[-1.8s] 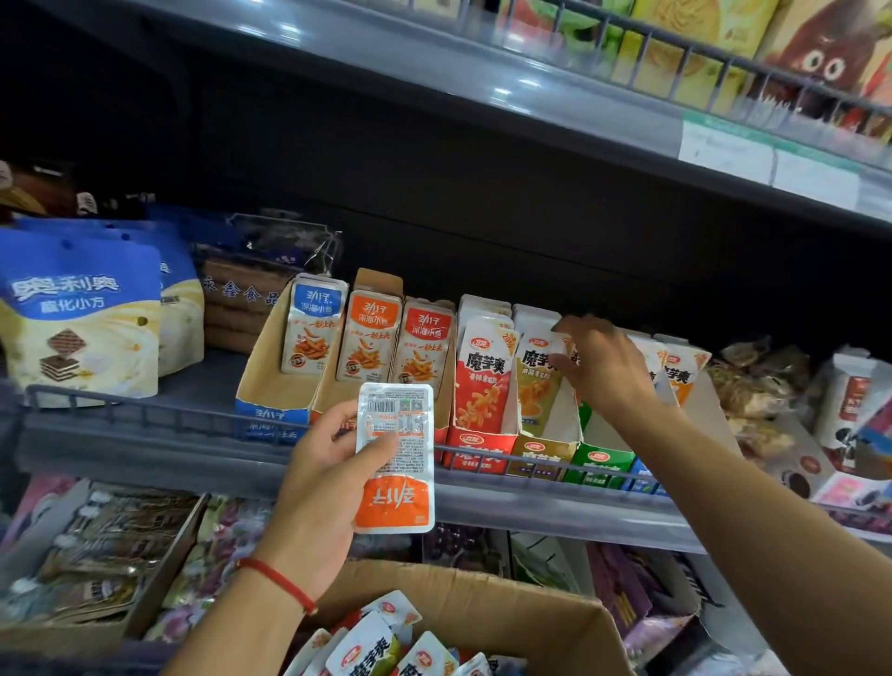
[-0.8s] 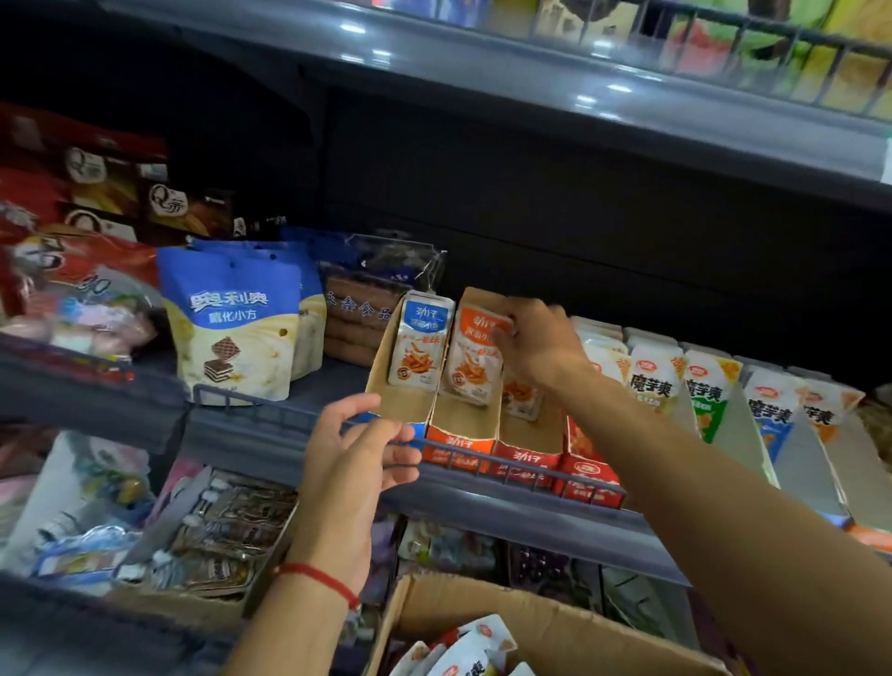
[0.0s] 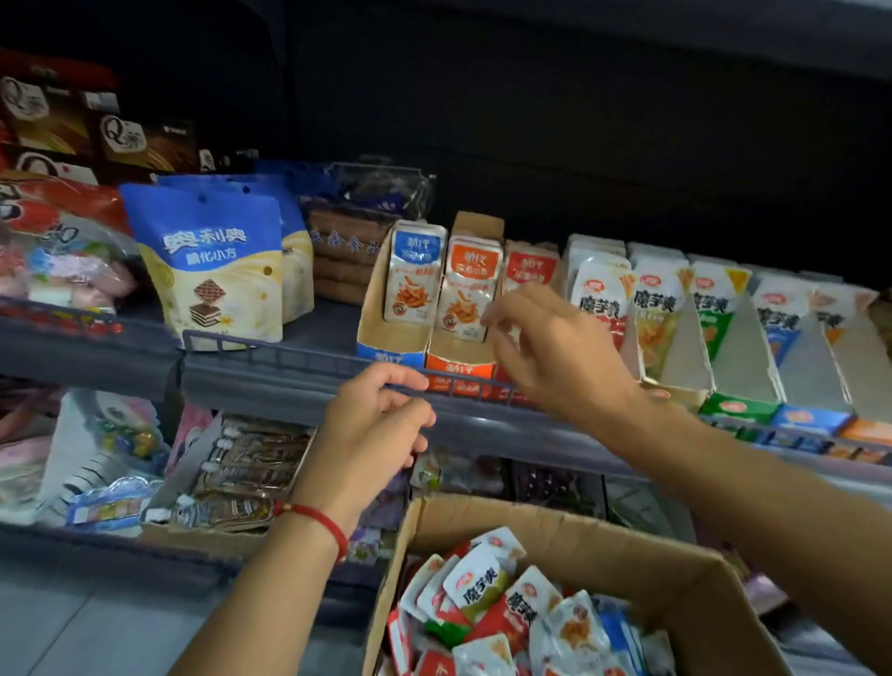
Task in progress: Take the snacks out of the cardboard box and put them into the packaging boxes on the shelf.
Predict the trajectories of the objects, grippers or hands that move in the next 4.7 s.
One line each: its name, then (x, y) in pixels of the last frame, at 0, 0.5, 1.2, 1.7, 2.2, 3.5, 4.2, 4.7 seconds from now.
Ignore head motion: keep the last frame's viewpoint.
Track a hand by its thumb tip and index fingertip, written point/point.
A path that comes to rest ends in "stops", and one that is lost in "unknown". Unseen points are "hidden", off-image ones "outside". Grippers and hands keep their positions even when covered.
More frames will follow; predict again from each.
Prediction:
gold konjac snack packet: (475, 588) (508, 587) (561, 586) (618, 592) (656, 575) (653, 317) (661, 315) (661, 315)
red konjac snack packet: (517, 612) (539, 585) (565, 552) (648, 650) (633, 584) (542, 451) (621, 502) (681, 492)
green konjac snack packet: hidden hidden (502, 548) (552, 550) (568, 502) (487, 389) (567, 440) (620, 433)
left hand: (420, 409)/(429, 385) (427, 546)/(445, 534) (534, 576)/(523, 519) (629, 619)/(621, 561) (657, 598)/(631, 524) (551, 434)/(533, 394) (621, 472)/(633, 451) (682, 591)/(691, 537)
right hand: (495, 329)/(489, 318) (463, 605)/(445, 583) (572, 535)/(568, 542) (643, 526)/(647, 488) (751, 576)/(686, 529) (661, 288)/(655, 240) (618, 494)/(616, 469) (687, 483)/(671, 469)

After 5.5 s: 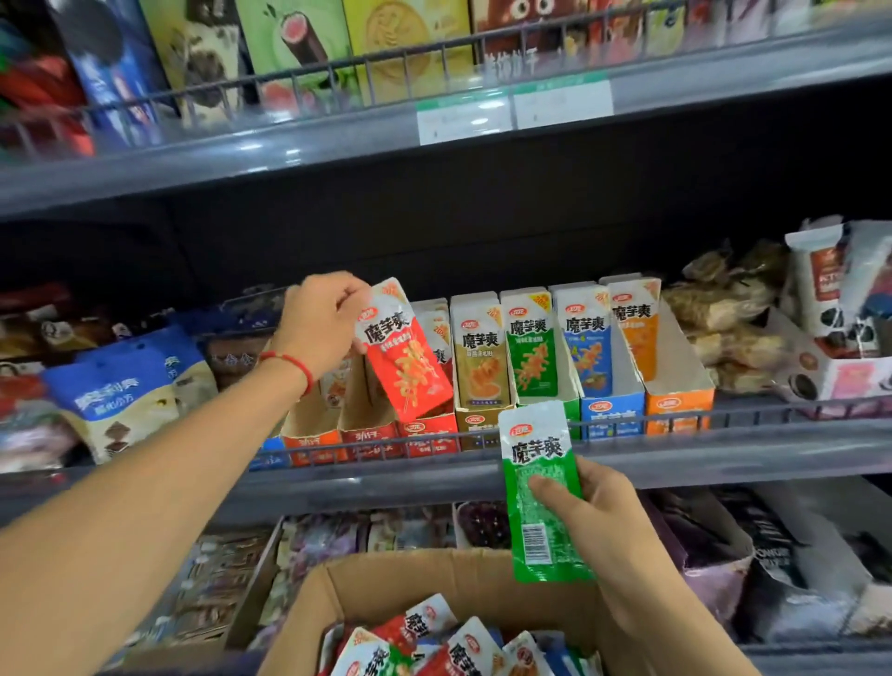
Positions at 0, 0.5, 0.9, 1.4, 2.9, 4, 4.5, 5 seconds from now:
red konjac snack packet: (401, 350) (428, 370) stops
green konjac snack packet: (544, 492) (565, 480) (545, 422) (532, 321) (536, 338) stops
red konjac snack packet: (415, 624) (415, 624) (415, 624) (415, 624) (394, 628) (436, 613) (403, 584) (431, 617)
red konjac snack packet: (461, 654) (461, 654) (461, 654) hidden outside outside (443, 643) (433, 630)
blue and white fish snack packet: hidden hidden hidden hidden hidden (482, 657) (447, 601) outside
gold konjac snack packet: hidden hidden hidden hidden hidden hidden (381, 548) (368, 576)
left hand: (360, 294)/(371, 307) (422, 328)/(422, 331) (545, 367)/(544, 409) (521, 270)/(538, 265) (367, 651)/(392, 622) (418, 638)/(418, 599) (386, 612)/(383, 564) (401, 634)/(398, 591)
right hand: (532, 478)/(527, 472) (561, 465)/(556, 460) (556, 459)/(557, 413) (599, 438)/(608, 409) (468, 670)/(446, 615) (456, 578)/(467, 570) (470, 625)/(471, 593) (450, 607)/(476, 576)

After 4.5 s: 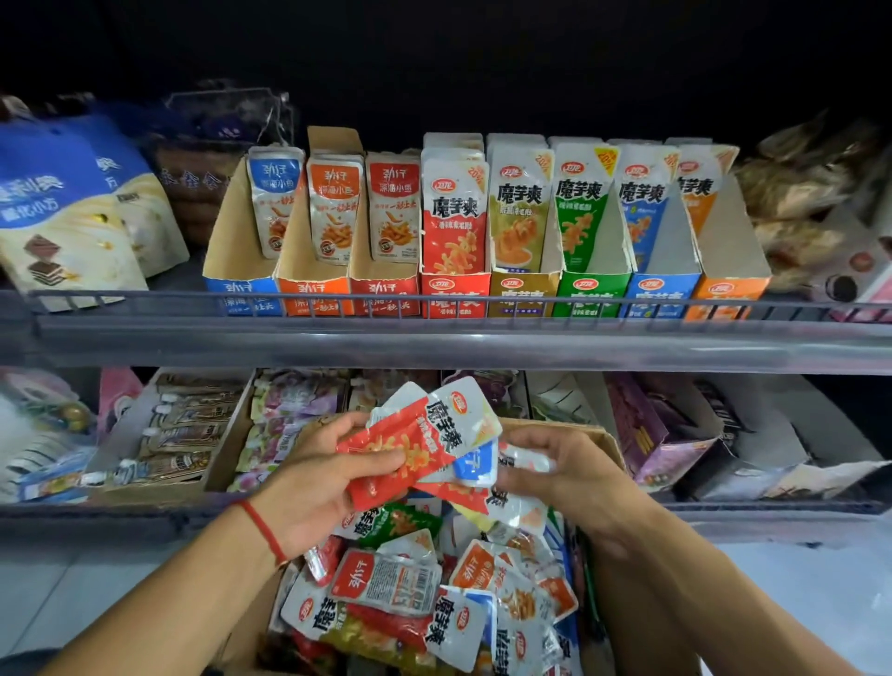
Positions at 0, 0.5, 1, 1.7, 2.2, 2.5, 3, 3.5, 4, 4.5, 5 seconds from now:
red konjac snack packet: (418, 442) (449, 473) (470, 431) (515, 194) (460, 214) (456, 223) stops
red konjac snack packet: (471, 496) (463, 485) (460, 436) (467, 208) (424, 198) (420, 207) hidden hidden hidden hidden hidden
blue and white fish snack packet: (467, 460) (473, 529) (455, 490) (370, 376) (353, 359) (360, 361) (367, 348) (318, 158) (300, 215) (275, 205) (274, 202)
gold konjac snack packet: (397, 407) (386, 433) (374, 417) (337, 346) (309, 328) (317, 329) (314, 335) (199, 290) (141, 281) (184, 272) (439, 312)
left hand: (408, 467)/(395, 423) (425, 486)/(414, 448) (413, 469)/(406, 427) (326, 377)/(316, 349) (299, 358)/(282, 335) (303, 357)/(288, 335) (312, 353)/(309, 335) (178, 302)/(162, 288) (106, 288)/(102, 275) (150, 281)/(136, 262) (388, 297)/(391, 310)
right hand: (494, 482)/(491, 454) (475, 465)/(496, 439) (517, 417)/(516, 417) (548, 180)/(562, 162) (458, 191)/(463, 146) (456, 201)/(444, 151) (374, 374)/(338, 345) (308, 104)/(310, 105) (266, 175)/(268, 168) (236, 143)/(248, 146) (498, 314)/(488, 312)

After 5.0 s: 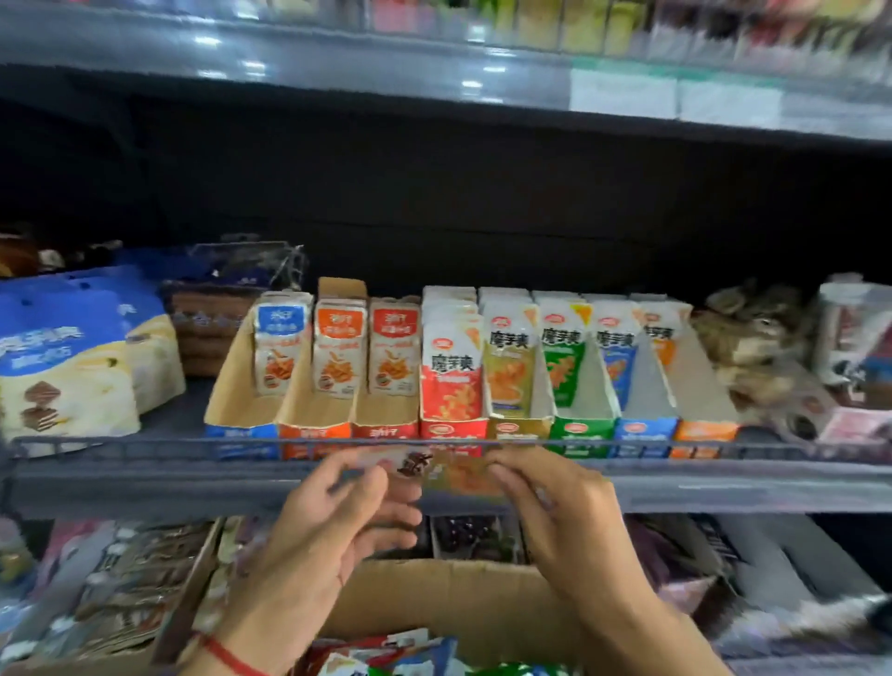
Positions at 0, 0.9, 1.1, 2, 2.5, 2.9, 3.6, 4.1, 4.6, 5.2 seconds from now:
gold konjac snack packet: (439, 467) (506, 355) stops
orange and white fish snack packet: hidden hidden hidden outside (499, 641) (510, 623) (529, 570) (471, 648) (460, 581) (347, 314)
orange and white fish snack packet: hidden hidden hidden hidden outside outside (430, 617) (442, 652) (433, 595) (337, 316)
green konjac snack packet: hidden hidden hidden outside (434, 650) (439, 667) (393, 587) (410, 615) (390, 546) (147, 415)
orange and white fish snack packet: hidden hidden hidden hidden outside outside outside outside outside (180, 461)
left hand: (401, 478)/(392, 467) (503, 316)/(502, 312) (496, 319)/(496, 302) outside/(452, 660) outside/(433, 585) outside/(478, 651) (428, 646)/(415, 579) (459, 663)/(441, 586) (396, 584)/(392, 535) (141, 416)/(106, 391)
right hand: (497, 470)/(486, 468) (619, 472)/(609, 468) (608, 490)/(600, 486) outside (507, 624)/(511, 618) (519, 601)/(500, 604) (525, 565)/(530, 551) (463, 630)/(491, 579) (462, 547)/(466, 529) (344, 276)/(355, 265)

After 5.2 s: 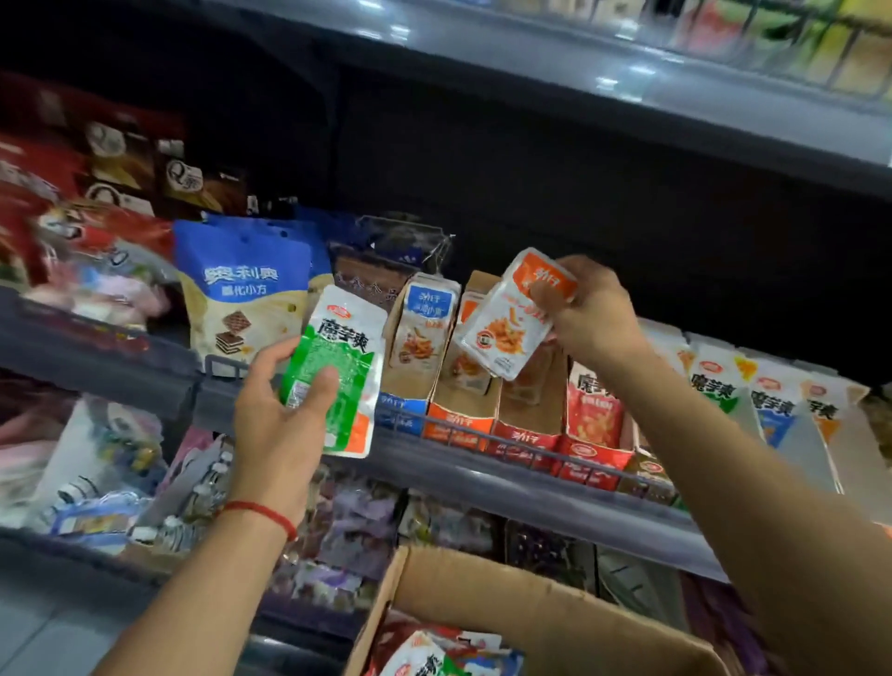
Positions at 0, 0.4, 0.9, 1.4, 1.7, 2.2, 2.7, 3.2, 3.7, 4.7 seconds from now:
orange and white fish snack packet: (516, 314) (480, 331) (473, 345) (488, 342) (488, 342) (488, 342) (488, 342) (488, 342) (488, 342) hidden
orange and white fish snack packet: (509, 314) (475, 339) (468, 348) hidden hidden hidden hidden hidden hidden hidden
green konjac snack packet: (333, 365) (335, 360) (364, 375) (462, 434) (645, 383) (764, 401) (709, 398) (722, 405) stops
orange and white fish snack packet: (358, 415) (362, 410) (385, 422) (428, 493) (488, 440) (533, 453) (533, 454) (542, 455) (476, 351) (478, 348)
left hand: (335, 366)/(315, 336) (332, 358)/(308, 327) (364, 369)/(347, 342) (455, 437)/(448, 397) (487, 449)/(481, 396) (540, 473)/(528, 416) (532, 464)/(521, 416) (533, 453)/(530, 416) (453, 352)/(446, 304) (482, 316)/(489, 301)
right hand: (532, 278)/(538, 269) (483, 303)/(493, 286) (476, 339)/(490, 297) (525, 408)/(493, 373) (710, 393)/(712, 395) (796, 373)/(811, 371) (726, 382)/(735, 348) (731, 409)/(740, 371) (686, 529)/(694, 497) (651, 540)/(655, 515)

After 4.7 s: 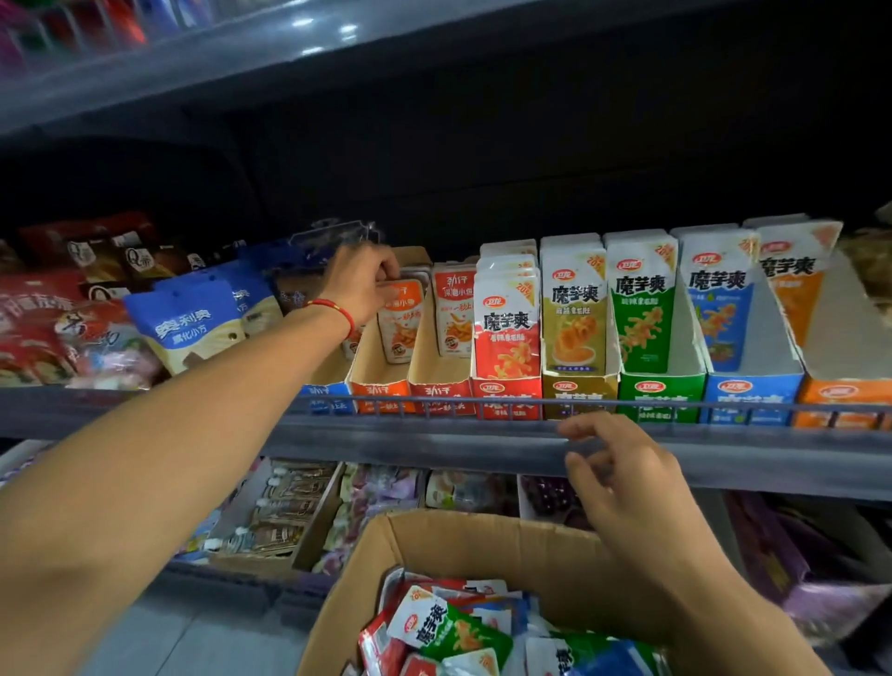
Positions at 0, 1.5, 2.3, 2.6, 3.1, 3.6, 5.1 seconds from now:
green konjac snack packet: (449, 629) (486, 561) (571, 604) (702, 344) (650, 306) (598, 302) hidden
red konjac snack packet: hidden (453, 530) (509, 567) (469, 505) (440, 459) (459, 459) (506, 330)
blue konjac snack packet: hidden hidden outside (459, 579) (438, 529) (433, 501) (403, 451)
left hand: (395, 289)/(396, 273) (432, 557)/(414, 504) (531, 597)/(540, 560) (484, 505)/(480, 477) (452, 458)/(448, 436) (465, 468)/(452, 438) (406, 434)/(396, 412)
right hand: (566, 458)/(557, 432) (501, 587)/(527, 602) (586, 561)/(600, 510) (750, 316)/(765, 291) (655, 267)/(657, 259) (556, 290)/(565, 274) (498, 314)/(488, 265)

